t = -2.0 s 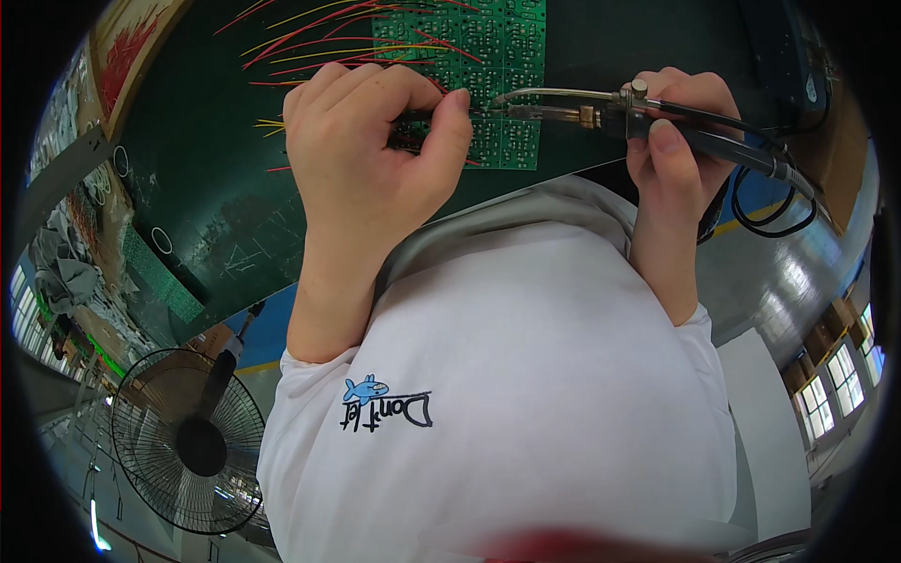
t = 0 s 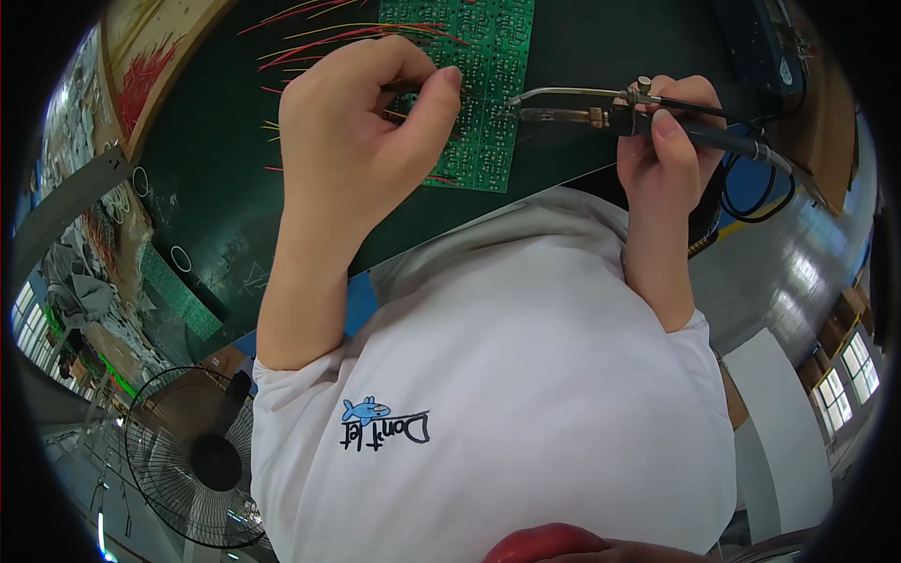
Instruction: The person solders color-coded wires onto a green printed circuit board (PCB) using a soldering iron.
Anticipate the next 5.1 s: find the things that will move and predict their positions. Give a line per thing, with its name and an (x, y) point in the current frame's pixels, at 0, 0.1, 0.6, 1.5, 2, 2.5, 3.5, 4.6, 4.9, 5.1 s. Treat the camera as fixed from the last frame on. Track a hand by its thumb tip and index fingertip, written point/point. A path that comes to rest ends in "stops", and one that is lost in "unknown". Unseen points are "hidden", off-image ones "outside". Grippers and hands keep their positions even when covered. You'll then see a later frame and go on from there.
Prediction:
soldering iron with solder feed tube: (638, 121) (634, 110) (625, 96) (603, 93) (618, 93) (628, 88) (617, 46) (611, 51) (625, 52) (623, 52)
bunch of black wires: (400, 90) (395, 77) (403, 84) (402, 80) (400, 82) (369, 86) (409, 35) (414, 38) (411, 39) (402, 27)
left hand: (450, 73)/(427, 80) (441, 67)/(422, 72) (444, 76)/(427, 81) (443, 73)/(428, 77) (441, 72)/(427, 77) (410, 70)/(389, 76) (451, 18)/(423, 29) (452, 24)/(425, 31) (453, 23)/(424, 30) (454, 12)/(425, 26)
right hand: (658, 116)/(659, 94) (654, 110)/(658, 89) (645, 96)/(646, 76) (618, 93)/(624, 77) (640, 93)/(643, 72) (653, 80)/(655, 67) (639, 38)/(642, 31) (637, 45)/(634, 31) (654, 49)/(647, 30) (652, 49)/(645, 30)

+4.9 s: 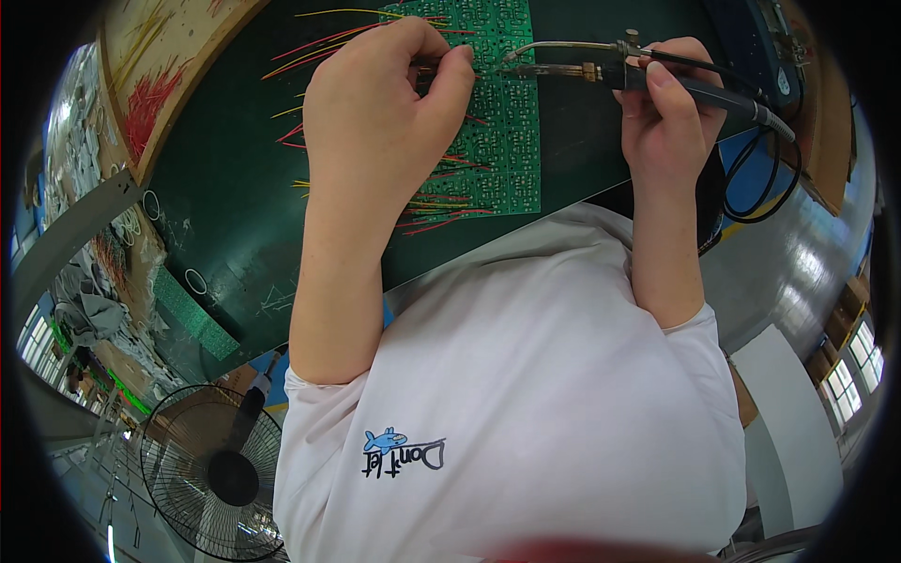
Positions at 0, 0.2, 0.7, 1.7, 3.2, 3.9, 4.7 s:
soldering iron with solder feed tube: (629, 76) (627, 76) (652, 23) (621, 39) (627, 14) (616, 12) (619, 14)
bunch of black wires: (424, 70) (415, 58) outside (427, 50) (386, 24) outside outside
left hand: (464, 53)/(436, 61) (466, 43)/(437, 56) outside (457, 22)/(439, 26) outside unknown
right hand: (658, 72)/(650, 53) (655, 72)/(648, 53) (678, 19)/(667, 5) (647, 37)/(640, 18) (660, 9)/outside (635, 0)/(642, 0) (635, 1)/(642, 6)

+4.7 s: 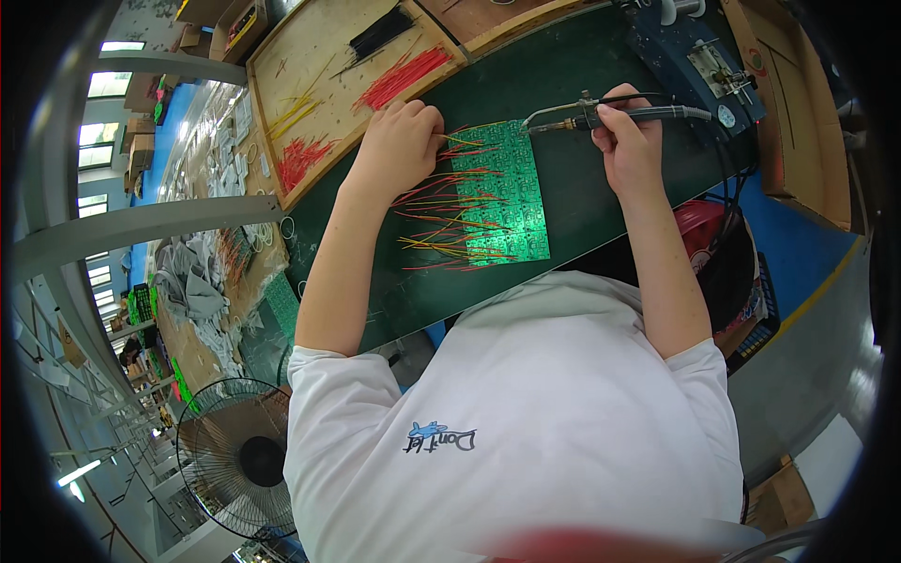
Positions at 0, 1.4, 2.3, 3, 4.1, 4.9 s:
bunch of yellow wires: (294, 111) (294, 111) (297, 112) (306, 99) (271, 104) (314, 146)
left hand: (435, 137)/(435, 128) (294, 161)/(291, 149) (269, 132)/(275, 118) (288, 114)/(287, 109) (261, 112)/(260, 103) (301, 158)/(297, 141)

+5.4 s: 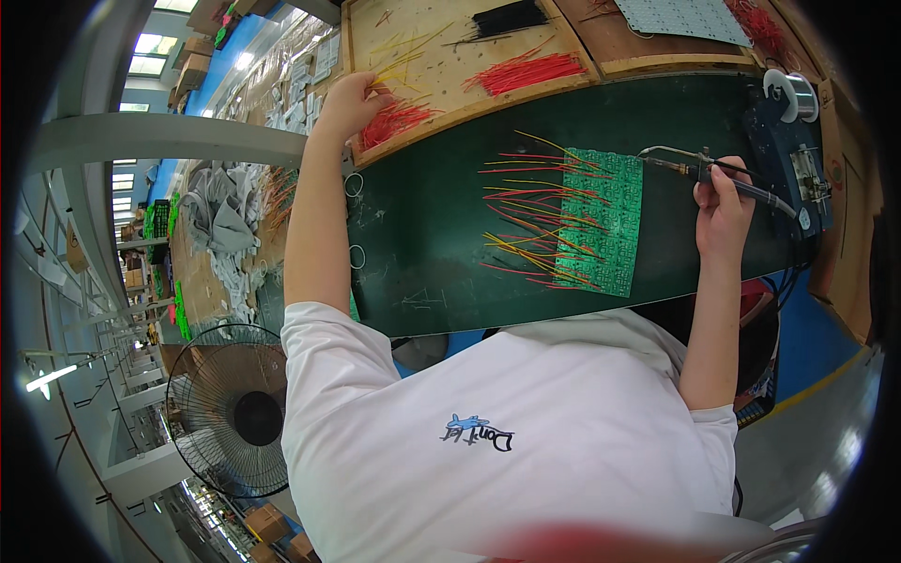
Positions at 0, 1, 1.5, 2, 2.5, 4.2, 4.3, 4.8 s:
bunch of yellow wires: (386, 90) (412, 94) (400, 62) (396, 56) (356, 85) (571, 161) stops
left hand: (387, 98)/(378, 91) (407, 96)/(405, 87) (387, 75)/(385, 62) (389, 62)/(387, 54) (375, 71)/(384, 84) (595, 142)/(565, 165) (596, 147)/(568, 172) (594, 152)/(566, 174)

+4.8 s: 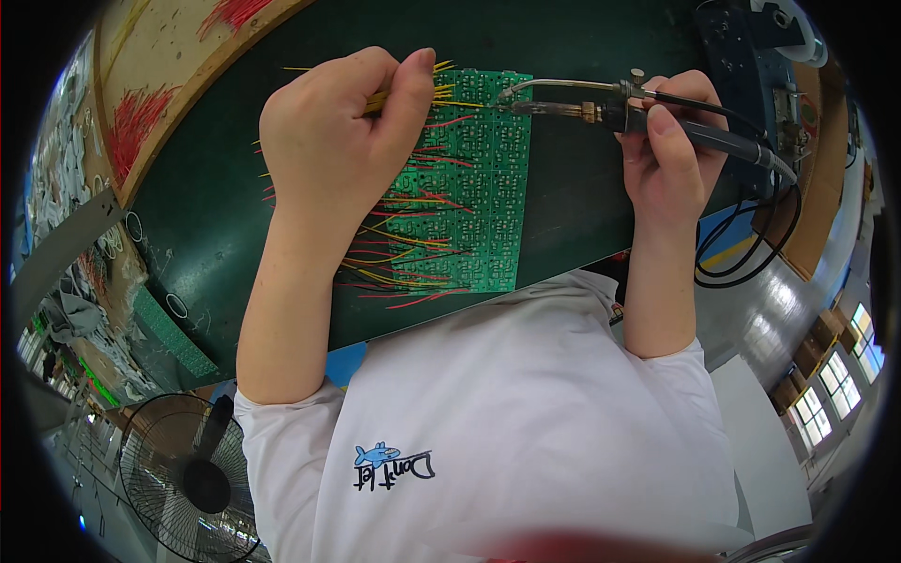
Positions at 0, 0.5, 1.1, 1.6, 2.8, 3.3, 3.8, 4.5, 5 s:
soldering iron with solder feed tube: (633, 117) (629, 115) (628, 114) (653, 101) (638, 129) (631, 134) (630, 138) (615, 139) (633, 134)
bunch of yellow wires: (383, 100) (382, 98) (383, 96) (374, 89) (418, 152) stops
left hand: (426, 62)/(378, 114) (428, 59)/(380, 111) (429, 57)/(386, 106) (426, 53)/(375, 95) (446, 139)/(432, 145) (442, 142)/(429, 154) (442, 137)/(422, 153) (442, 139)/(422, 155) (441, 144)/(428, 154)
right hand: (653, 105)/(656, 97) (647, 105)/(650, 97) (648, 103)/(653, 95) (684, 103)/(673, 83) (659, 125)/(660, 123) (657, 131)/(656, 113) (655, 135)/(656, 117) (642, 133)/(642, 115) (660, 127)/(658, 112)

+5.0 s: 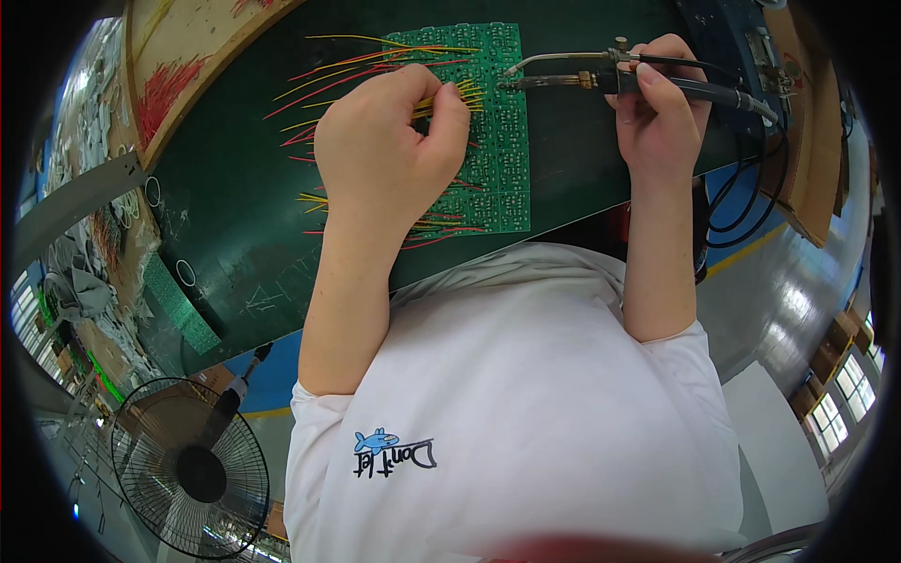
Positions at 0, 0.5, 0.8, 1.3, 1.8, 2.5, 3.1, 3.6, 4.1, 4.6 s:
soldering iron with solder feed tube: (621, 82) (629, 78) (640, 119) (622, 132) (608, 130) (635, 120) (646, 119) (636, 174) (613, 171) (611, 167)
bunch of yellow wires: (427, 106) (296, 56) (459, 140) (435, 137) (435, 137) (434, 136) (330, 110) (448, 182) stops
left hand: (446, 93)/(435, 106) (293, 63)/(294, 75) (446, 130)/(424, 149) (451, 126)/(439, 139) unknown
right hand: (644, 72)/(640, 59) (654, 71)/(649, 57) (666, 111)/(662, 99) (636, 116)/(641, 110) (620, 121)/(625, 110) (649, 106)/(650, 102) (665, 117)/(662, 106) (651, 162)/(655, 151) (627, 166)/(631, 153) (621, 167)/(626, 151)

